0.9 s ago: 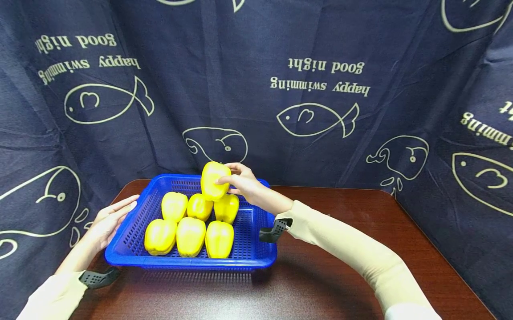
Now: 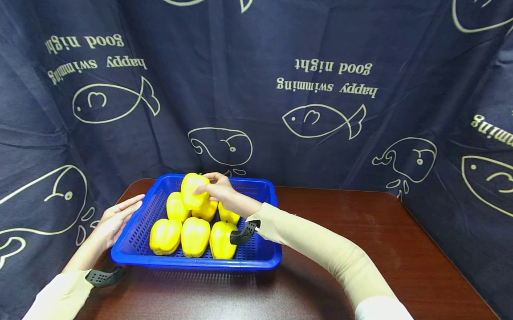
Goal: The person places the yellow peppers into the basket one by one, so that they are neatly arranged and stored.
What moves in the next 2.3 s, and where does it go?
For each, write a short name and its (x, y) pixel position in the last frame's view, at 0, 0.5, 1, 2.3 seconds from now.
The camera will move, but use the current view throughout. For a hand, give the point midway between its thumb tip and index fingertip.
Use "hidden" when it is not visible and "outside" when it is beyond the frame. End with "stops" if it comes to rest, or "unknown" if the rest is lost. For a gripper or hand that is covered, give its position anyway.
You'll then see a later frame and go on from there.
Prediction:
yellow bell pepper: (195, 191) (187, 197) stops
right hand: (196, 185) (189, 191) (188, 193) (215, 177)

